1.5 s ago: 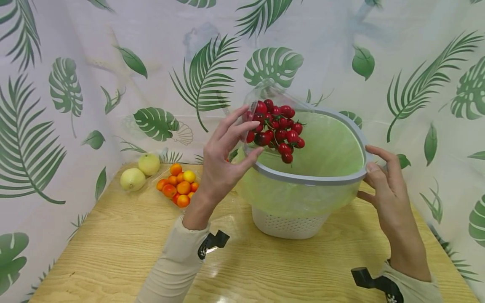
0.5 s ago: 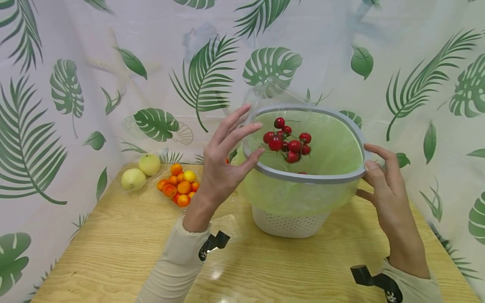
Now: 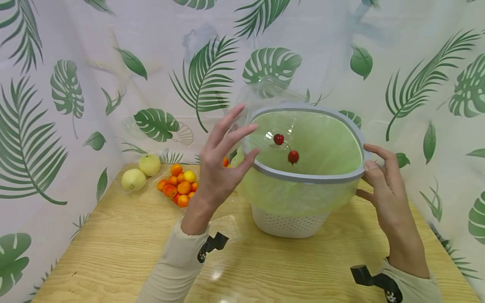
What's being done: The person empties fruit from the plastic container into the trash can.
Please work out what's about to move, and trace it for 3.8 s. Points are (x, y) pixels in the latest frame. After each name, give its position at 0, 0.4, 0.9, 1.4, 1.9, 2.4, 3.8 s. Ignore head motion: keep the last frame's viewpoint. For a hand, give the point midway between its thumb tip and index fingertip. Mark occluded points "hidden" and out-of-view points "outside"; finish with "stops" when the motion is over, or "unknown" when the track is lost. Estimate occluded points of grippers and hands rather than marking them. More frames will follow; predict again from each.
clear plastic tray of red cherry tomatoes: (269, 120) (250, 117) (209, 123) (179, 144) (141, 152) (134, 177) (140, 224)
left hand: (263, 139) (245, 136) (195, 145) (159, 156) (124, 162) (121, 177) (125, 212)

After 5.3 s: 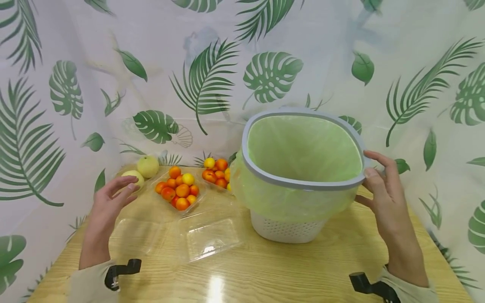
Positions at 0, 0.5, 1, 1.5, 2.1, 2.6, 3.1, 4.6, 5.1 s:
clear plastic tray of mostly orange fruit: (179, 190) (179, 190) (179, 190) (179, 190) (176, 189) (180, 191) (177, 190) (170, 168) (174, 157)
left hand: (153, 180) (161, 176) (171, 185) (172, 187) (172, 181) (175, 189) (174, 181) (169, 163) (168, 155)

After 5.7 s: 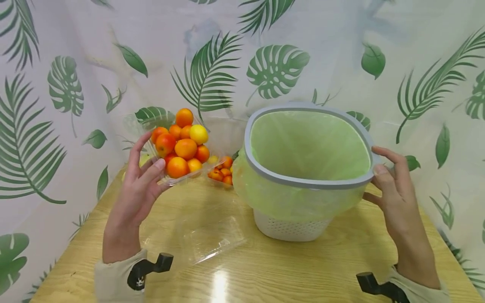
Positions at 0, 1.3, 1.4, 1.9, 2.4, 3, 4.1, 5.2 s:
clear plastic tray of mostly orange fruit: (179, 149) (195, 94) (200, 89) (226, 90) (251, 96) (262, 100) (282, 97) (142, 123)
left hand: (171, 147) (178, 94) (182, 90) (218, 94) (241, 101) (260, 110) (276, 123) (186, 141)

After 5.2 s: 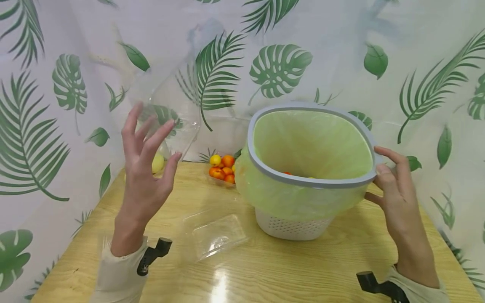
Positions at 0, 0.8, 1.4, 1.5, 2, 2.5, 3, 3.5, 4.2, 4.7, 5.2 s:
clear plastic tray of mostly orange fruit: hidden (159, 153) (163, 176) (165, 180) (176, 196) stops
left hand: (190, 140) (169, 158) (170, 172) (170, 174) (174, 177) (181, 167) (206, 157) (219, 155) (219, 165) (220, 164) (217, 157)

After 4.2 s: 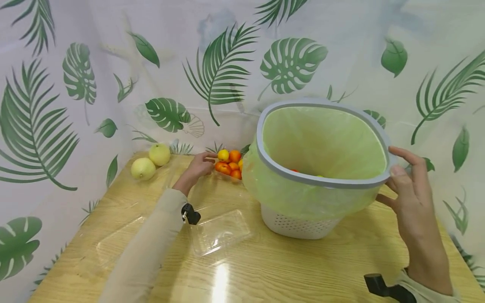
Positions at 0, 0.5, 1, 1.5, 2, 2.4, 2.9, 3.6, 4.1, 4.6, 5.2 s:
clear plastic tray of orange and yellow fruit: (229, 166) (229, 166) (227, 163) (223, 156) (207, 147) (204, 143) (202, 137) (198, 131) (206, 129) (224, 121) (247, 113)
left hand: (225, 161) (227, 159) (223, 153) (211, 147) (195, 145) (190, 143) (184, 139) (175, 134) (180, 135) (195, 126) (218, 118)

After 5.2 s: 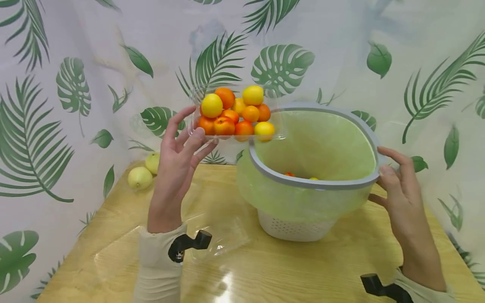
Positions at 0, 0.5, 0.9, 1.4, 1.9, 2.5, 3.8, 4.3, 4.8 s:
clear plastic tray of orange and yellow fruit: (236, 117) (252, 112) (268, 113) (274, 117) (277, 118) stops
left hand: (209, 122) (226, 115) (245, 116) (254, 121) (256, 126) (258, 128) (268, 132) stops

